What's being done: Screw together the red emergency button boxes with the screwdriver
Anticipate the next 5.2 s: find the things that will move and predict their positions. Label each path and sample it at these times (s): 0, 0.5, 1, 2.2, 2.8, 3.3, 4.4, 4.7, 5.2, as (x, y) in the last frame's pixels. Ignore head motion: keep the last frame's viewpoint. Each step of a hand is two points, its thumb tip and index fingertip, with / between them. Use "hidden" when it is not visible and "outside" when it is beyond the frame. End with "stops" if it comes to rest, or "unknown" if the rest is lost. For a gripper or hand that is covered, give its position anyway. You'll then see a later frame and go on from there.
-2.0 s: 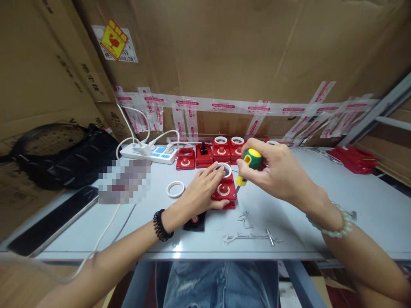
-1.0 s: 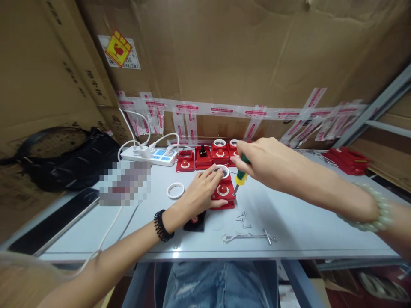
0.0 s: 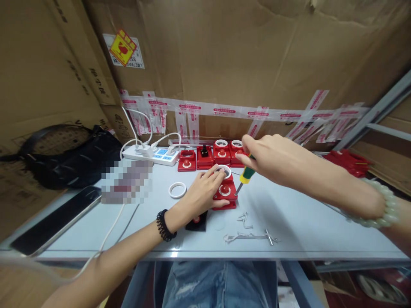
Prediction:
green and yellow screwdriver: (247, 173) (250, 173) (245, 170) (250, 170) (250, 166) (252, 166) (250, 166) (264, 164) (278, 175)
left hand: (228, 202)/(226, 174) (228, 202)/(227, 174) (228, 201)/(226, 174) (228, 202)/(226, 174) (227, 201)/(226, 174) (227, 201)/(226, 174) (227, 200)/(226, 174) (229, 200)/(227, 174) (251, 210)/(240, 207)
right hand: (237, 157)/(248, 155) (241, 153)/(251, 148) (234, 157)/(250, 159) (240, 167)/(243, 154) (241, 162)/(249, 158) (243, 161)/(250, 154) (246, 163)/(250, 155) (261, 157)/(267, 154) (275, 168)/(284, 165)

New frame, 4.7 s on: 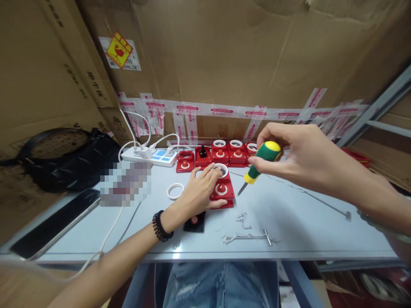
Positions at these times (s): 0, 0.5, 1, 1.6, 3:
green and yellow screwdriver: (259, 164) (273, 175) (278, 167) (227, 165) (225, 175)
left hand: (227, 201)/(225, 175) (249, 210)/(238, 207) (233, 200)/(233, 178) (223, 202)/(220, 163) (223, 202)/(220, 165)
right hand: (256, 157)/(262, 153) (271, 168)/(279, 164) (270, 156)/(277, 157) (219, 156)/(229, 159) (209, 160)/(228, 145)

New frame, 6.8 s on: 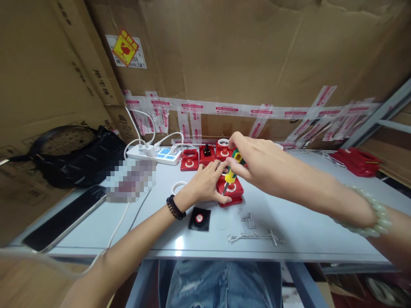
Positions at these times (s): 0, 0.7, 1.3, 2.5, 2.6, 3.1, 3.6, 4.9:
green and yellow screwdriver: (233, 169) (234, 166) (234, 169) (231, 160) (233, 157) (269, 164) (288, 161) (268, 184)
left hand: (229, 201)/(230, 163) (229, 200)/(230, 164) (229, 201)/(230, 170) (228, 200)/(230, 169) (229, 200)/(231, 166) (244, 206)/(242, 183) (250, 213)/(243, 207) (229, 175)/(226, 159)
right hand: (229, 159)/(235, 156) (231, 162)/(231, 147) (230, 165)/(235, 156) (230, 161)/(224, 146) (233, 157)/(228, 142) (268, 161)/(270, 141) (284, 160)/(289, 139) (238, 175)/(246, 184)

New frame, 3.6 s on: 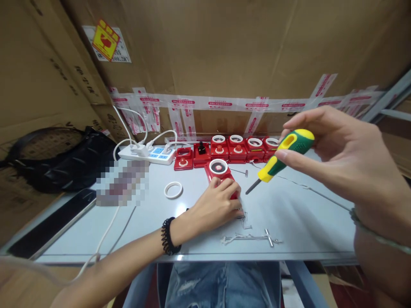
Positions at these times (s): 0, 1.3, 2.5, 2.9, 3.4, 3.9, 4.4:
green and yellow screwdriver: (281, 158) (263, 183) (256, 177) (244, 185) (246, 179) (252, 174) (242, 184)
red button box cover: (221, 177) (222, 179) (227, 157) (220, 155) (221, 155) (223, 149) (215, 159)
white plastic ring: (218, 167) (218, 164) (213, 160) (209, 166) (212, 160) (211, 157) (202, 164)
black square pad with red button: (218, 168) (213, 177) stops
left hand: (245, 214)/(238, 207) (222, 174)/(219, 157) (220, 173)/(212, 150) (203, 147)/(216, 159) (202, 146)/(216, 151) (207, 155)/(216, 149) (199, 145)/(213, 160)
right hand: (275, 157)/(282, 134) (230, 174)/(240, 183) (231, 179)/(239, 178) (228, 182)/(228, 180) (235, 174)/(232, 175) (234, 172)/(235, 170) (229, 180)/(226, 180)

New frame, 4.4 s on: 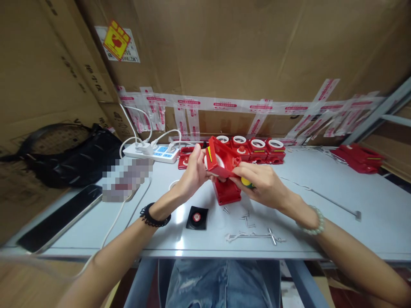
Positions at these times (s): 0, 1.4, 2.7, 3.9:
green and yellow screwdriver: (248, 182) (257, 176) (251, 181) (255, 177)
red button box cover: (222, 158) (230, 152) (222, 158) (228, 152)
white plastic ring: (210, 163) (217, 157) (210, 167) (178, 183)
left hand: (207, 144)/(220, 159) (227, 169)/(216, 149) (207, 150)/(217, 175) (179, 189)/(180, 177)
right hand: (235, 178)/(232, 178) (239, 175)/(239, 170) (236, 179)/(234, 177) (239, 175)/(238, 172)

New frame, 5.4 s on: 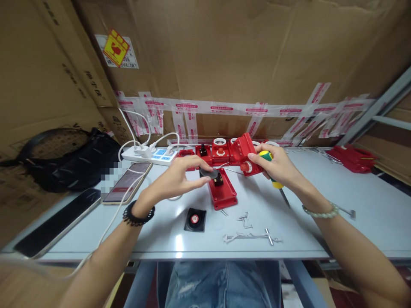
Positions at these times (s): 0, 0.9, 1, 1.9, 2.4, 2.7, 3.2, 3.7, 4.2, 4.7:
green and yellow screwdriver: (273, 174) (273, 174) (273, 174) (274, 174) (267, 170) (270, 172) (269, 173) (260, 174) (236, 165) (209, 160)
red button box cover: (246, 155) (247, 156) (247, 156) (247, 156) (240, 151) (242, 152) (241, 154) (231, 153) (209, 145) (187, 150)
red box base with black switch: (222, 189) (222, 189) (222, 189) (223, 185) (187, 146) (201, 148) (203, 148) (200, 149) (192, 148) (166, 121)
black square pad with red button: (208, 174) (197, 210) (197, 216) (194, 217) stops
left hand: (211, 180)/(215, 174) (195, 220)/(214, 207) (189, 224)/(204, 210) (219, 193)/(217, 196) (184, 149)/(184, 152) (197, 150)/(199, 154) (201, 154)/(203, 157) (194, 157)/(197, 150) (193, 154)/(193, 155) (166, 135)/(168, 135)
right hand: (247, 153)/(254, 159) (248, 154)/(254, 159) (247, 155)/(254, 159) (250, 153)/(255, 158) (243, 146)/(251, 151) (247, 148)/(254, 154) (244, 151)/(249, 155) (235, 150)/(241, 155) (214, 140)/(219, 146) (189, 145)/(192, 145)

